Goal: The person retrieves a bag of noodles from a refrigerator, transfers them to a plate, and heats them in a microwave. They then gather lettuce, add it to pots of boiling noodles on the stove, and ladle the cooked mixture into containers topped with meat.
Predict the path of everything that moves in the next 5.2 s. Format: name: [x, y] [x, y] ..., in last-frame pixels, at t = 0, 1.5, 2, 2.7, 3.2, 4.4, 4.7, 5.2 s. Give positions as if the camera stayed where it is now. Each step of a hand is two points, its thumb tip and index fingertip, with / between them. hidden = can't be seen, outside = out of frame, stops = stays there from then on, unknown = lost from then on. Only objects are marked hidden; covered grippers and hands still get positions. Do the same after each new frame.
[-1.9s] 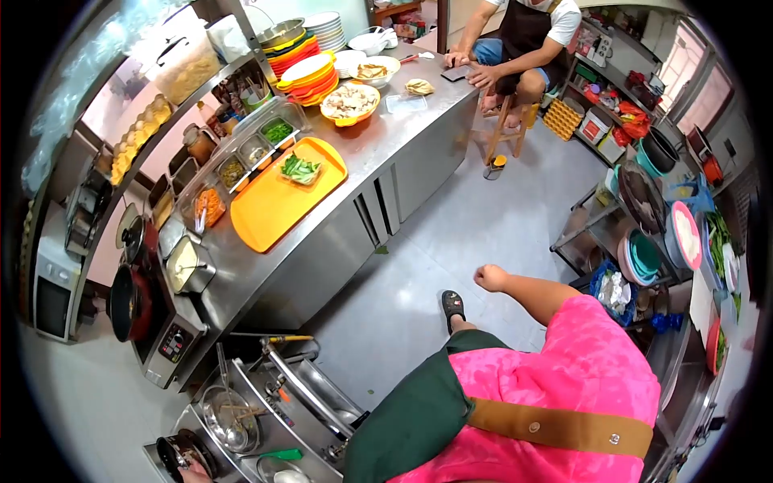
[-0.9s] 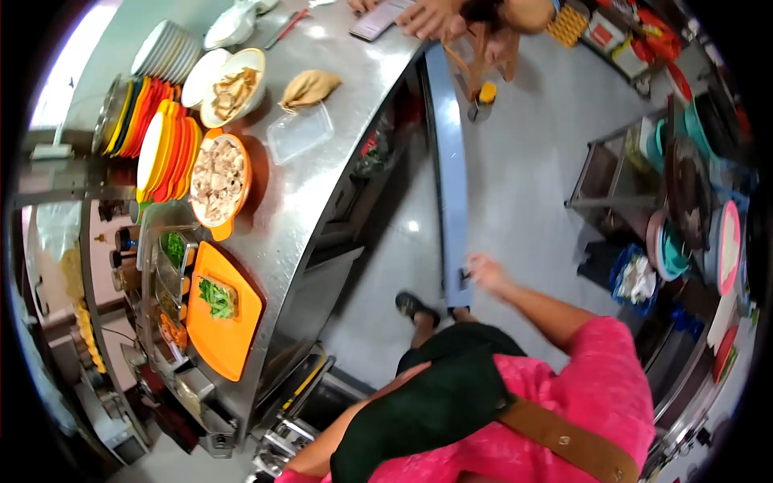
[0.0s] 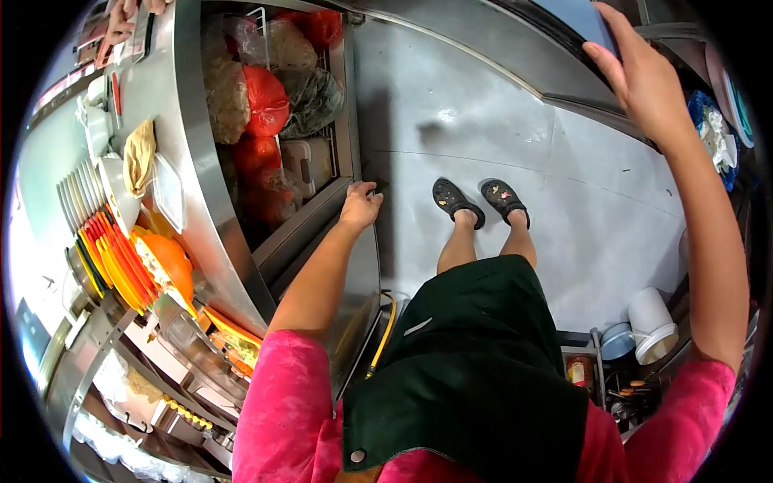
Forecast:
steel refrigerator door: [543, 51] outside [381, 135] [221, 411] stops
clear plastic noodle bag with handles: hidden hidden hidden [408, 130] [527, 103] [523, 133] [295, 294] [182, 317]
clump of white noodles: hidden hidden hidden [455, 164] hidden [517, 136] [338, 264] [201, 277]
white plate of rice: hidden hidden hidden hidden hidden [358, 330] [325, 410] [282, 399]
thin clear plastic cover bag: hidden hidden hidden hidden hidden [354, 327] [321, 408] [280, 397]
left hand: [379, 196]/[372, 187] [238, 77]/[241, 76] [204, 55]/[208, 50] [319, 70]/[323, 58] [265, 155]/[266, 155] [379, 369]/[371, 350] [360, 431]/[350, 419] [313, 415]/[309, 406]
right hand: [594, 53]/[605, 14] [653, 50]/[643, 11] unknown

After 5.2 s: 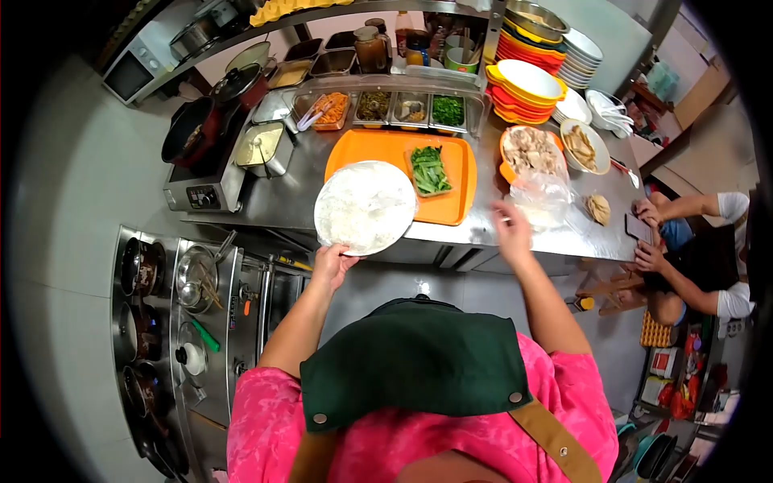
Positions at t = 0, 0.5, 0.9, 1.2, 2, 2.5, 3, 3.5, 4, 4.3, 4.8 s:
white plate of rice: [365, 208] [352, 196] [345, 177] [338, 168] [336, 154] [351, 155] [354, 156] [365, 166] [387, 177] [383, 187] [420, 165]
thin clear plastic cover bag: [370, 206] [368, 192] [368, 177] [359, 172] [356, 150] [373, 173] [386, 168] [378, 181] [358, 170] [362, 161] [349, 158]
left hand: [344, 247]/[351, 240] [330, 235]/[336, 226] [310, 219]/[322, 212] [313, 215]/[326, 204] [319, 196]/[330, 189] [323, 198]/[335, 192] [322, 199]/[336, 194] [312, 194]/[321, 193] [306, 119]/[307, 130] [339, 136]/[339, 136] [320, 149]/[304, 151]
right hand: [494, 215]/[499, 202] [433, 161]/[429, 157] [399, 164]/[397, 167] [378, 183]/[374, 189] [387, 150]/[390, 152] [407, 186]/[403, 171] [412, 172]/[408, 170] [405, 179]/[402, 177] [434, 193]/[423, 195] [437, 198]/[424, 200] [469, 188]/[454, 182]

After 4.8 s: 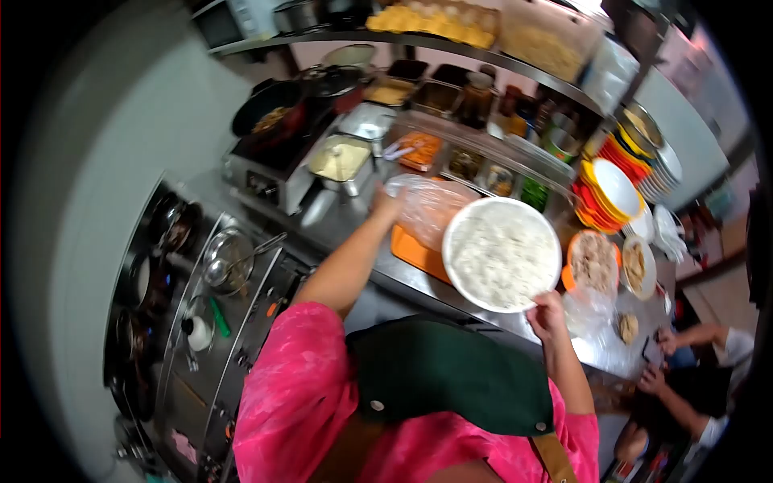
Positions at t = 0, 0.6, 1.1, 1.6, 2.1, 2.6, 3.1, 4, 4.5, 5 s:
white plate of rice: [501, 255] [438, 136] [362, 123] [251, 87] [185, 58] [214, 32] [227, 26] [224, 24] hidden hidden
white microwave door with dark window: [217, 24] [217, 24] [217, 24] [217, 24] [217, 24] [217, 24] [217, 24] [176, 58] [219, 26] [219, 26]
left hand: [404, 190]/[385, 183] [242, 67]/[235, 66] [267, 48]/[258, 38] [226, 101]/[243, 100] [181, 76]/[189, 73] [215, 37]/[221, 37] [232, 29]/[236, 32] [170, 70]/[162, 80] [246, 30]/[239, 27] [246, 29]/[250, 25]
right hand: [537, 296]/[525, 282] [466, 181]/[456, 166] [369, 141]/[373, 136] [295, 81]/[290, 87] [275, 51]/[281, 55] [399, 106]/[403, 113] [416, 130]/[420, 137] [415, 144]/[419, 152] [414, 157]/[421, 161] [415, 177]/[428, 179]

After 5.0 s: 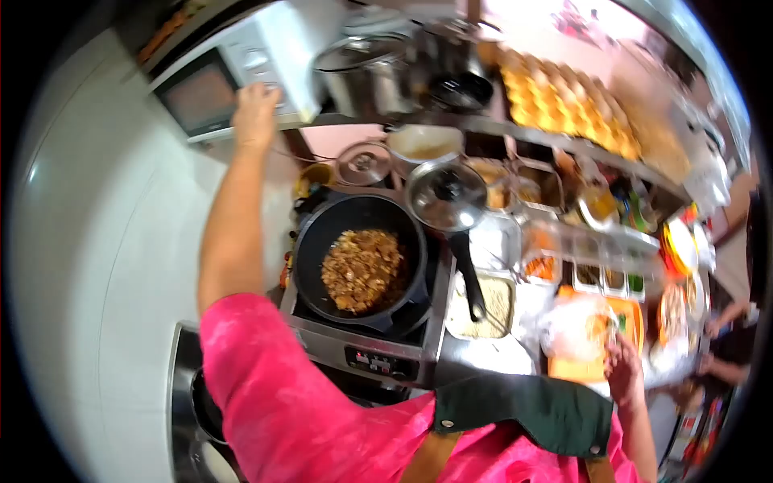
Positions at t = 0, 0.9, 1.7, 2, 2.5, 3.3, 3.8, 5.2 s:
thin clear plastic cover bag: [576, 326] [546, 355] outside outside outside outside outside hidden
left hand: [270, 104]/[276, 96] [634, 438]/[650, 402] outside [661, 467]/[664, 466] unknown
right hand: [627, 348]/[619, 334] [637, 453]/[662, 421] outside unknown

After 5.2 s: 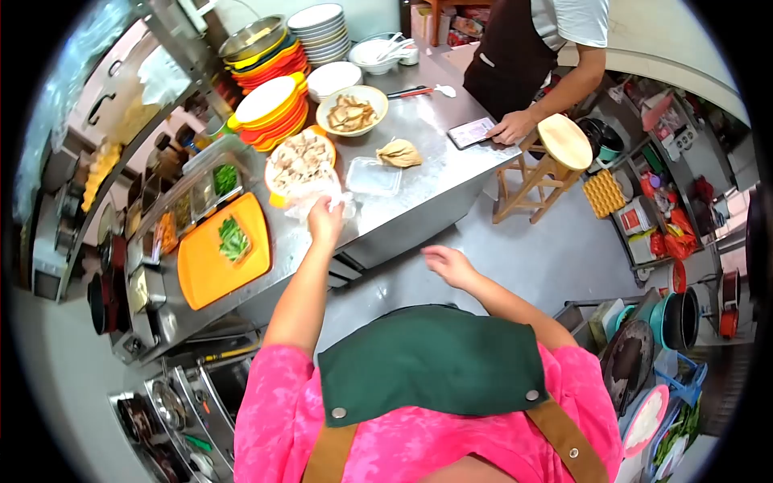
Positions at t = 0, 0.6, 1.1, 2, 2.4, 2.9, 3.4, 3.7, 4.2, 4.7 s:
clear plastic noodle bag with handles: [319, 202] [372, 238] [384, 238] [393, 228] [398, 250] [399, 244] [380, 259] [382, 237] [365, 224] [389, 196]
clump of white noodles: hidden [371, 262] [393, 256] [395, 256] hidden hidden hidden [404, 241] [409, 238] [414, 234]
left hand: [341, 205]/[329, 199] [360, 257]/[350, 252] [358, 242]/[350, 239] [378, 245]/[369, 231] [386, 255]/[381, 244] [379, 249]/[375, 243] [387, 249]/[382, 241] [345, 239]/[348, 242] [350, 235]/[352, 230] [360, 234]/[349, 225]
right hand: [430, 264]/[426, 252] [409, 191]/[410, 181] [398, 220]/[393, 195] [409, 213]/[404, 211] [399, 245]/[386, 233] [397, 249]/[380, 227] [400, 242]/[394, 234] [411, 218]/[409, 216] [406, 232]/[403, 229] [416, 190]/[412, 187]

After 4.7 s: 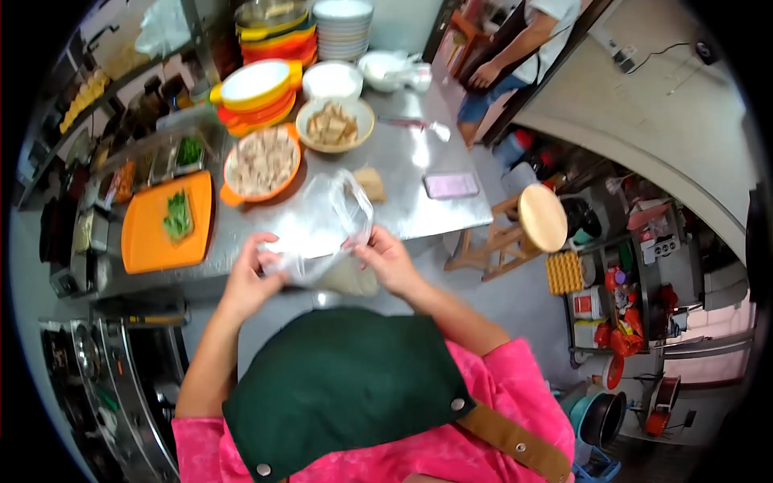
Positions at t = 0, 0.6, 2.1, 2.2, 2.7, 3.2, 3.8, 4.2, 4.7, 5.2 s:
clear plastic noodle bag with handles: [329, 242] [279, 223] [192, 418] [181, 443] [90, 439] hidden [103, 456] outside outside outside
clump of white noodles: [350, 277] [287, 230] hidden hidden [117, 466] hidden hidden hidden hidden hidden
left hand: [286, 273]/[278, 260] [229, 236]/[223, 235] [148, 459]/[129, 440] [147, 478]/[133, 467] [124, 474]/[122, 467] unknown
right hand: [359, 245]/[356, 240] [344, 222]/[329, 207] [227, 397]/[225, 397] [211, 419]/[211, 419] [111, 468]/[114, 468] unknown

